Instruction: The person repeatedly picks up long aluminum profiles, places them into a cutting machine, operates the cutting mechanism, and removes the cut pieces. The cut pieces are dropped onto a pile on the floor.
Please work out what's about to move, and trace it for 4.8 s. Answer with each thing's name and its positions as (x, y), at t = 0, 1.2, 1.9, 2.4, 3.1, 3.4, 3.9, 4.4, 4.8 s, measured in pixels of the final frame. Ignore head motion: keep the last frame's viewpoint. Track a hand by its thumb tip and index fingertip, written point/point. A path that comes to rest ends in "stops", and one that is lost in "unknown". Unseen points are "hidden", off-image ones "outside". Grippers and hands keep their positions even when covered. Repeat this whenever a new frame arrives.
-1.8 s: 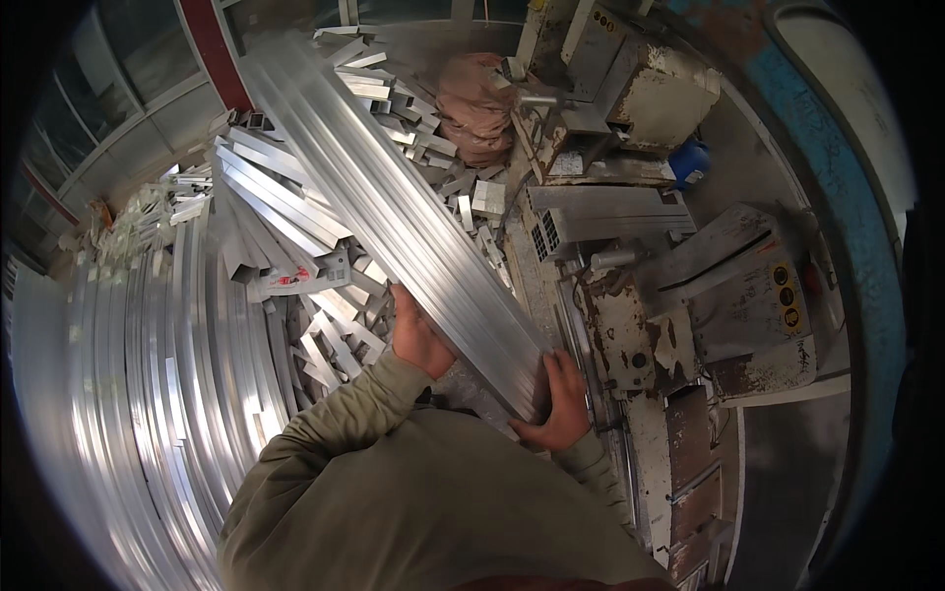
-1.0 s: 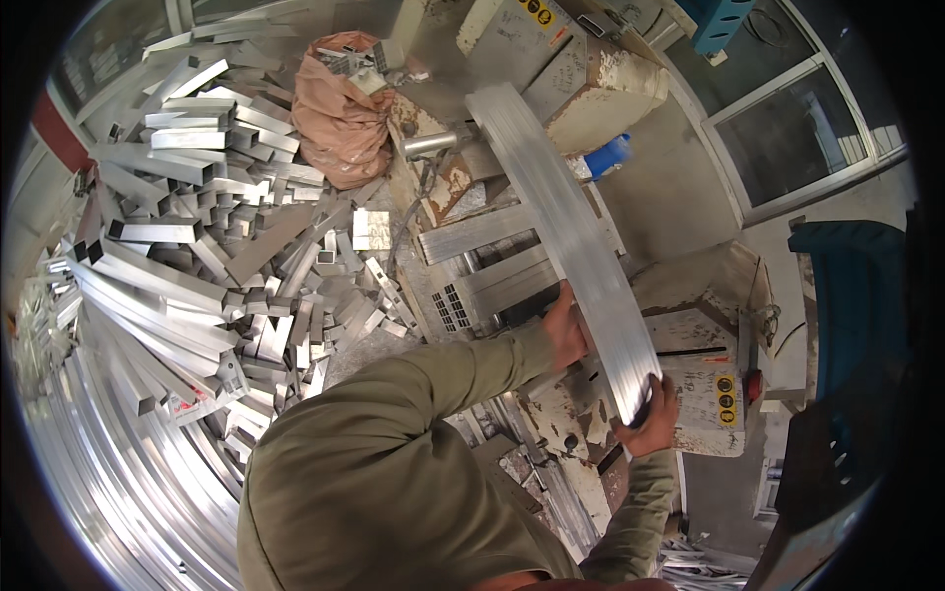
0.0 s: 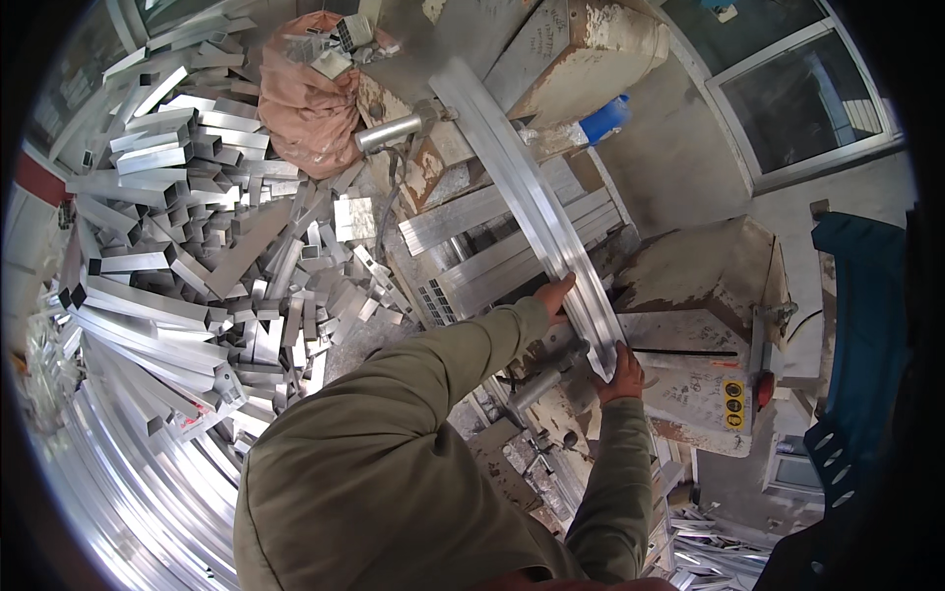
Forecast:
bundle of long aluminum tubes: (539, 214) (553, 225) (552, 215) (561, 239) (549, 233) (547, 228) (551, 234) (545, 211) (543, 208)
left hand: (571, 274)/(569, 279) (554, 256)/(550, 255) (563, 247)/(560, 241) (521, 217)/(517, 194) (524, 223)/(521, 188) (523, 224)/(522, 189) (520, 217)/(521, 178) (531, 216)/(521, 170) (533, 236)/(550, 193)
right hand: (597, 377)/(623, 343) (625, 384)/(636, 375) (632, 360)/(650, 354) (626, 406)/(629, 404) (639, 381)/(638, 383) (623, 382)/(631, 382) (622, 373)/(626, 378) stops

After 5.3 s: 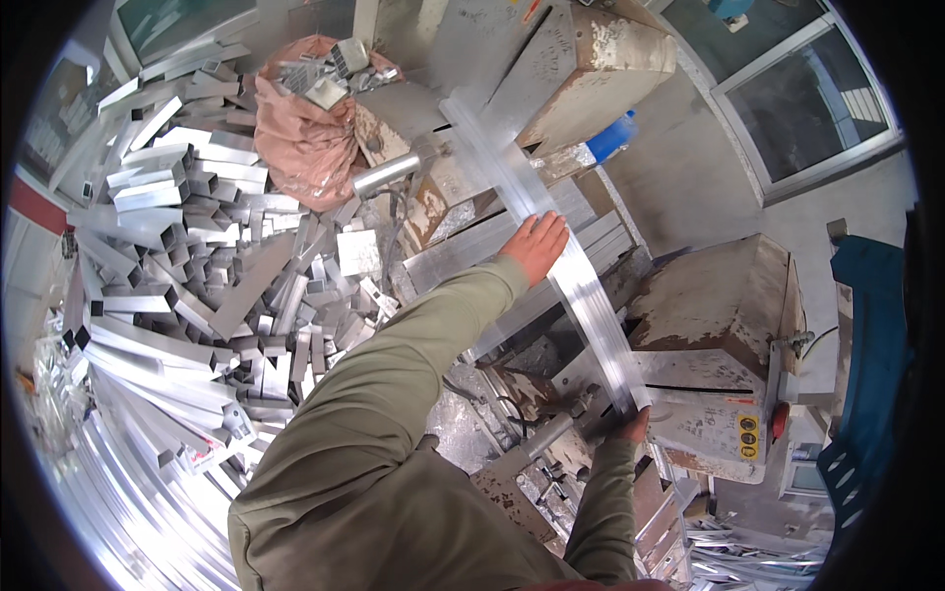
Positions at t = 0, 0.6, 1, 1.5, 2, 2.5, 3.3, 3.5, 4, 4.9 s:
bundle of long aluminum tubes: (554, 244) (552, 226) (537, 198) (526, 185) (548, 210) (543, 205) (519, 171) (532, 180) (544, 222) (560, 236)
taped block of short aluminum tube ends: hidden hidden hidden hidden hidden hidden (326, 91) (326, 91) (343, 56) (351, 57)
left hand: (549, 252)/(564, 229) (555, 249)/(568, 228) (559, 247)/(566, 228) (547, 257)/(561, 234) (303, 446)/(289, 430) (329, 459)/(311, 444) (304, 186)/(298, 169) (324, 100)/(321, 90) (359, 83)/(351, 80) (359, 86)/(357, 82)
right hand: (647, 405)/(640, 392) (650, 390)/(668, 392) (595, 338)/(623, 306) (578, 318)/(614, 285) (575, 317)/(612, 288) (573, 313)/(610, 282) (536, 243)/(565, 199) (538, 246)/(573, 209) (534, 265)/(581, 229) (540, 272)/(590, 236)

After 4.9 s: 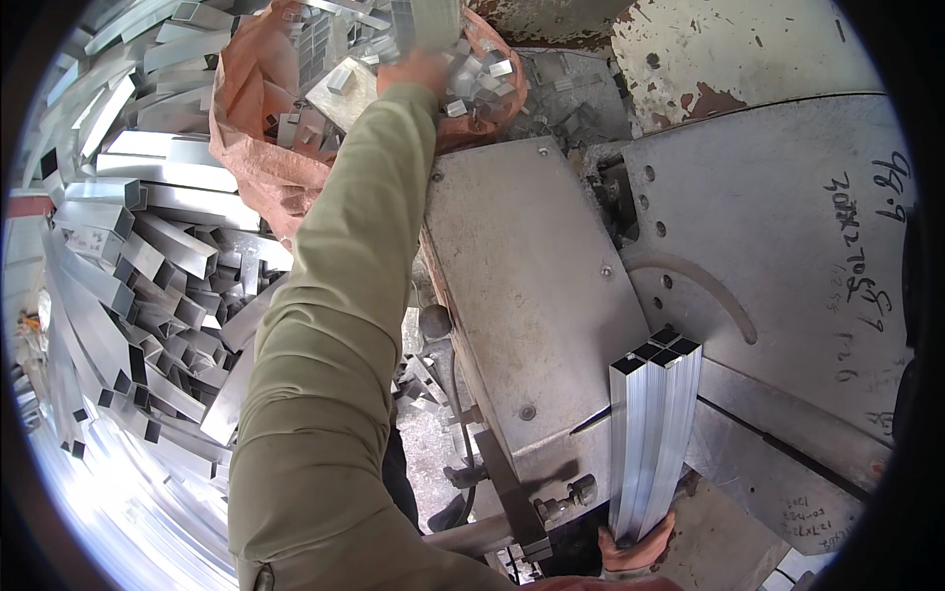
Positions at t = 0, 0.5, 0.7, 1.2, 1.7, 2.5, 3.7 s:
bundle of long aluminum tubes: (650, 443) (643, 456) (642, 457) (653, 428) (649, 397) (640, 399) (638, 574)
taped block of short aluminum tube ends: (428, 22) (435, 12) (433, 14) (404, 25) (404, 25) hidden hidden
short aluminum spacer tube: hidden hidden hidden hidden (355, 162) (637, 431) outside
short aluminum spacer tube: hidden hidden hidden hidden (341, 226) (578, 391) (651, 562)
left hand: (438, 75)/(435, 62) (446, 71)/(463, 53) (447, 66)/(458, 52) (430, 60)/(422, 49) (313, 178)/(318, 168) (664, 435)/(645, 377) outside
right hand: (601, 532)/(673, 513) (599, 534)/(669, 513) (600, 535)/(670, 515) (604, 529)/(673, 506) (606, 523)/(672, 504) (610, 514)/(672, 492) outside/(576, 585)

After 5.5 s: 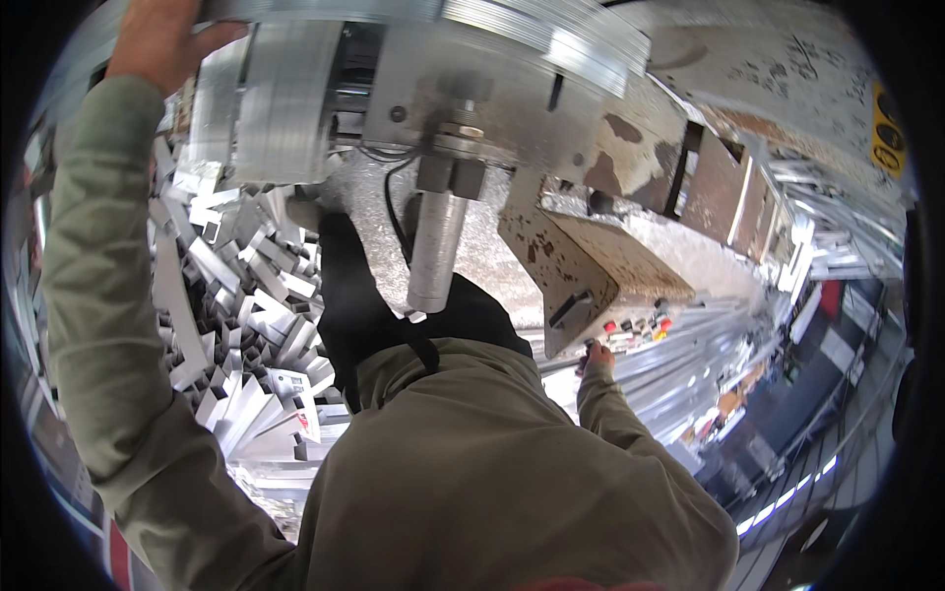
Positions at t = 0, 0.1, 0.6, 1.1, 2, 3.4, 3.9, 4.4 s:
bundle of long aluminum tubes: (384, 4) (355, 5) (498, 13) (573, 52) stops
left hand: (232, 25)/outside (229, 35)/outside (235, 27)/outside (249, 23)/outside (364, 334)/(338, 327) (391, 350)/(369, 345) (393, 342)/(369, 335) (390, 343)/(366, 337)
right hand: (595, 340)/(587, 346) (597, 340)/(591, 347) (597, 338)/(597, 344) (613, 333)/(593, 337) (633, 311)/(646, 303) (630, 306)/(649, 295) stops

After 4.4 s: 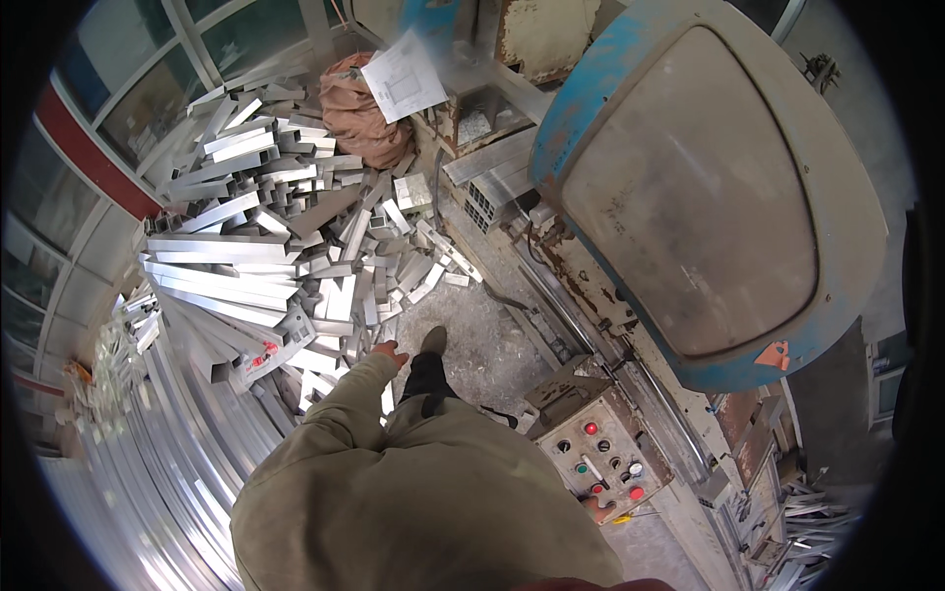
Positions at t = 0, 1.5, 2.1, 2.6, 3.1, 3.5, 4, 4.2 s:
right hand: (596, 499)/(619, 502) (594, 500)/(618, 502) (593, 501)/(617, 504) (589, 499)/(616, 502) (591, 480)/(601, 475) (590, 444)/(595, 438) (642, 350)/(651, 350) (655, 315)/(673, 316)

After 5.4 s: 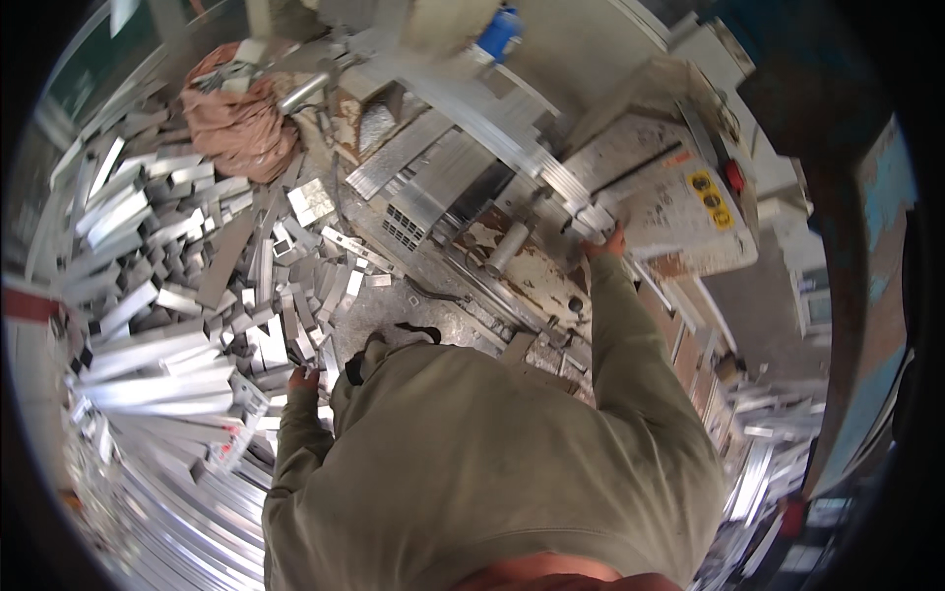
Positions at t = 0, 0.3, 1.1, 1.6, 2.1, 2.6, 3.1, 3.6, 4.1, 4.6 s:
bundle of long aluminum tubes: (480, 121) (480, 121) (480, 121) (480, 121) (480, 121) (480, 121) (458, 116) stops
small bunch of aluminum end offcuts: (594, 225) (592, 224) (588, 228) (479, 146) (328, 66) hidden hidden hidden hidden hidden
small bunch of aluminum end offcuts: hidden hidden hidden hidden hidden hidden (354, 38) (328, 40) hidden hidden
left hand: (317, 369)/(303, 364) (331, 384)/(317, 381) (354, 344)/(338, 344) (326, 334)/(314, 334) (320, 367)/(309, 369) (246, 230)/(236, 220) (356, 46)/(358, 32) (320, 56)/(325, 50) (261, 89)/(255, 84) (392, 70)/(396, 55)
right hand: (581, 238)/(616, 222) (579, 233)/(611, 216) (580, 237)/(604, 215) (535, 153)/(517, 148) (351, 74)/(358, 69) (459, 91)/(476, 92) (457, 95)/(474, 102) stops

